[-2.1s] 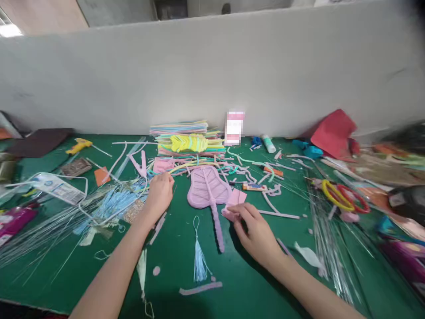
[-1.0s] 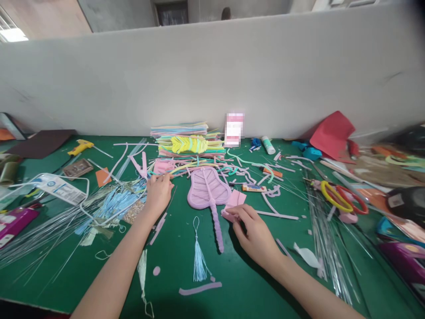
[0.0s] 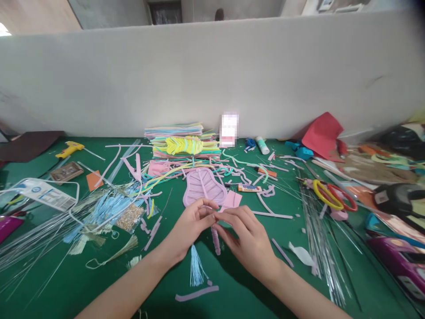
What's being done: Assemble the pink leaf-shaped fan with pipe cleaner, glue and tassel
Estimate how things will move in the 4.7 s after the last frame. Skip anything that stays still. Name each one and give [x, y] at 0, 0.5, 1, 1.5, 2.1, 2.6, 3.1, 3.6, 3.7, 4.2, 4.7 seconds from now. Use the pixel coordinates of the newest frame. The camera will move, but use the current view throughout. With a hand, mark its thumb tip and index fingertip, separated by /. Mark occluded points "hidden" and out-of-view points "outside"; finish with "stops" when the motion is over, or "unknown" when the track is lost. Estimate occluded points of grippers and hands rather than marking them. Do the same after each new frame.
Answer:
small metal ring: [214, 214] [217, 220] [221, 221] [221, 223] [220, 224] [220, 223] [220, 223] [221, 225] stops
left hand: [221, 214]/[216, 208] [220, 220]/[213, 215] [222, 221]/[220, 223] [220, 223]/[221, 226] [216, 226]/[217, 232] [216, 225]/[216, 233] [217, 224]/[218, 234] [219, 225]/[218, 239] [219, 226]/[219, 240] [219, 227]/[218, 238] [216, 227]/[218, 236]
right hand: [217, 225]/[215, 217] [222, 229]/[218, 225] [224, 223]/[221, 227] [225, 223]/[225, 228] [222, 225]/[221, 227] [222, 226]/[222, 229] [222, 225]/[222, 228] [222, 228]/[223, 232] stops

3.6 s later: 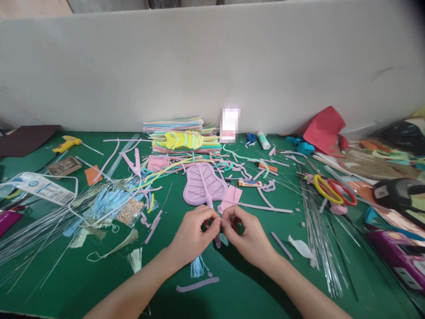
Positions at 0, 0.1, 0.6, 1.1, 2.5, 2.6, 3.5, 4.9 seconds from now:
light blue tassel: [197, 266] [197, 266] [197, 266] [197, 266] [197, 266] [197, 266] [197, 233] [222, 228]
left hand: [219, 219]/[218, 232] [219, 219]/[219, 233] [219, 220]/[219, 232] [217, 221]/[218, 229] [218, 218]/[218, 223] [211, 213]/[206, 216] [200, 207]/[202, 212] [220, 219]/[221, 211]
right hand: [222, 221]/[224, 226] [223, 221]/[225, 225] [223, 221]/[225, 226] [223, 223]/[224, 227] [227, 218]/[223, 219] [227, 216]/[224, 219] [226, 216]/[222, 221] [233, 215]/[229, 218]

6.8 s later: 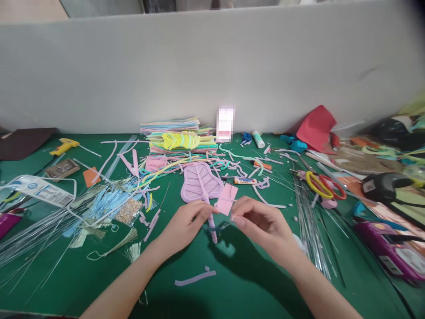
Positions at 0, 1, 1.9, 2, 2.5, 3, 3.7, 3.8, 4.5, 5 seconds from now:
pink leaf-shaped fan: [203, 187] [193, 176] [190, 156] [192, 157] [193, 156] [191, 158] [209, 176] [206, 177] [198, 161] [194, 165]
light blue tassel: [224, 225] [243, 254] [219, 251] [220, 251] [220, 250] [219, 249] [219, 247] [216, 253] [210, 231] [207, 230]
small metal ring: [232, 219] [221, 227] hidden hidden hidden hidden [216, 220] [214, 220] [216, 224] [211, 223]
left hand: [211, 208]/[220, 214] [210, 193]/[210, 190] [211, 175]/[208, 182] [212, 175]/[209, 182] [214, 176]/[210, 183] [212, 176]/[208, 183] [219, 184]/[217, 201] [215, 185]/[216, 197] [215, 178]/[215, 188] [209, 178]/[210, 185]
right hand: [237, 218]/[238, 225] [222, 223]/[223, 230] [214, 218]/[211, 218] [215, 217]/[212, 218] [216, 214]/[213, 217] [217, 213]/[214, 217] [219, 222]/[222, 219] [217, 220]/[219, 218] [218, 226]/[216, 224] [214, 220]/[221, 220]

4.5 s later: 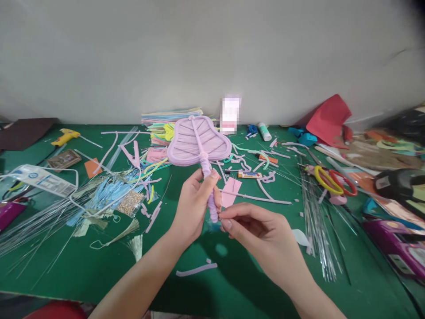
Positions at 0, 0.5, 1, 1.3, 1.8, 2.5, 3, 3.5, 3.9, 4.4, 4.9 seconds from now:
pink leaf-shaped fan: [202, 152] [197, 157] [201, 172] [204, 171] [204, 171] [204, 171] [204, 171] [204, 171] [217, 163] [230, 181] [240, 190]
light blue tassel: [214, 226] [210, 225] [223, 227] [224, 225] [224, 224] [227, 223] [228, 223] [237, 203] [251, 170] [269, 168] [294, 180]
small metal ring: [220, 219] [215, 217] [221, 205] [223, 204] [224, 202] [228, 205] [229, 209] [245, 227] [246, 155] [256, 139] [280, 155]
left hand: [219, 171]/[219, 181] [213, 171]/[214, 178] [218, 186]/[210, 197] [222, 201]/[222, 202] [221, 200]/[222, 205] [226, 205]/[227, 210] [229, 207]/[228, 213] [218, 212]/[221, 215] [217, 132]/[225, 138] [243, 142]/[247, 148] [261, 157]/[269, 155]
right hand: [222, 221]/[220, 218] [217, 215]/[226, 215] [223, 206]/[222, 200] [225, 204]/[226, 199] [227, 202]/[227, 202] [231, 207]/[230, 209] [236, 213]/[231, 214] [247, 226]/[251, 228] [247, 148]/[248, 159] [257, 145]/[261, 151] [280, 155]/[282, 168]

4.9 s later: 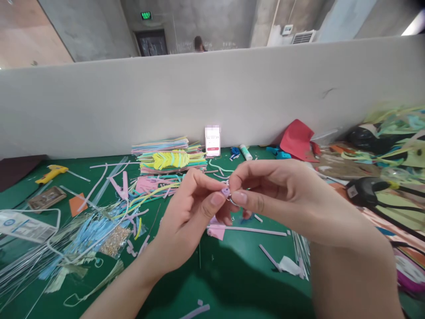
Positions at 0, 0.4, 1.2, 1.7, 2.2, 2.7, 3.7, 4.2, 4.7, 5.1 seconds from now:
pink leaf-shaped fan: [216, 222] [222, 224] [202, 207] [201, 206] [202, 200] [211, 208] [214, 212] [210, 210] stops
light blue tassel: [240, 217] [241, 219] [241, 222] [242, 222] [241, 214] [233, 213] [243, 209] [237, 206] [236, 208] [237, 201]
small metal ring: [230, 196] [238, 197] [228, 184] [227, 184] [224, 186] [222, 187] [227, 184] [223, 183] [224, 182] [226, 182]
left hand: [219, 197]/[223, 196] [227, 206]/[231, 207] [238, 202]/[228, 198] [226, 193]/[225, 200] [234, 197]/[222, 190] [217, 184]/[217, 180] [227, 189]/[229, 190] [218, 185]/[216, 179] [221, 186]/[217, 185] [216, 183]/[214, 181]
right hand: [228, 198]/[234, 206] [237, 201]/[241, 208] [229, 184]/[231, 181] [230, 178]/[230, 176] [222, 189]/[228, 188] [222, 188]/[228, 193] [230, 175]/[234, 186] [224, 179]/[230, 188] [224, 177]/[229, 185] [226, 175]/[232, 182]

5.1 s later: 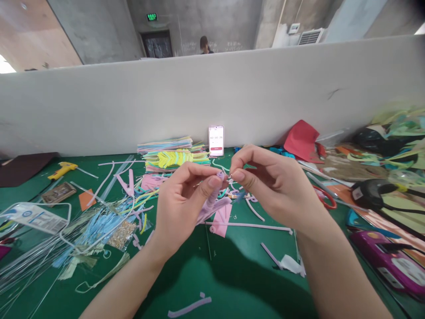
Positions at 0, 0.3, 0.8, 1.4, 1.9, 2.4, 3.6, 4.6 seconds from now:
pink leaf-shaped fan: [212, 206] [211, 218] [192, 258] [204, 247] [209, 248] [215, 247] [212, 245] [211, 239]
light blue tassel: [240, 195] [238, 198] [241, 207] [249, 217] [241, 215] [227, 212] [230, 215] [244, 225]
small metal ring: [230, 178] [226, 179] [228, 179] [236, 185] [230, 180] [223, 175] [236, 184] [237, 190]
left hand: [220, 178]/[218, 177] [219, 177]/[219, 179] [222, 178]/[220, 181] [230, 185]/[230, 190] [227, 182]/[226, 185] [221, 179]/[219, 179] [232, 187]/[231, 180] [237, 195]/[240, 181]
right hand: [229, 171]/[235, 178] [226, 175]/[232, 181] [225, 174]/[232, 185] [230, 187]/[239, 201] [229, 177]/[234, 192] [227, 171]/[228, 180] [241, 183]/[243, 193] [231, 193]/[240, 201]

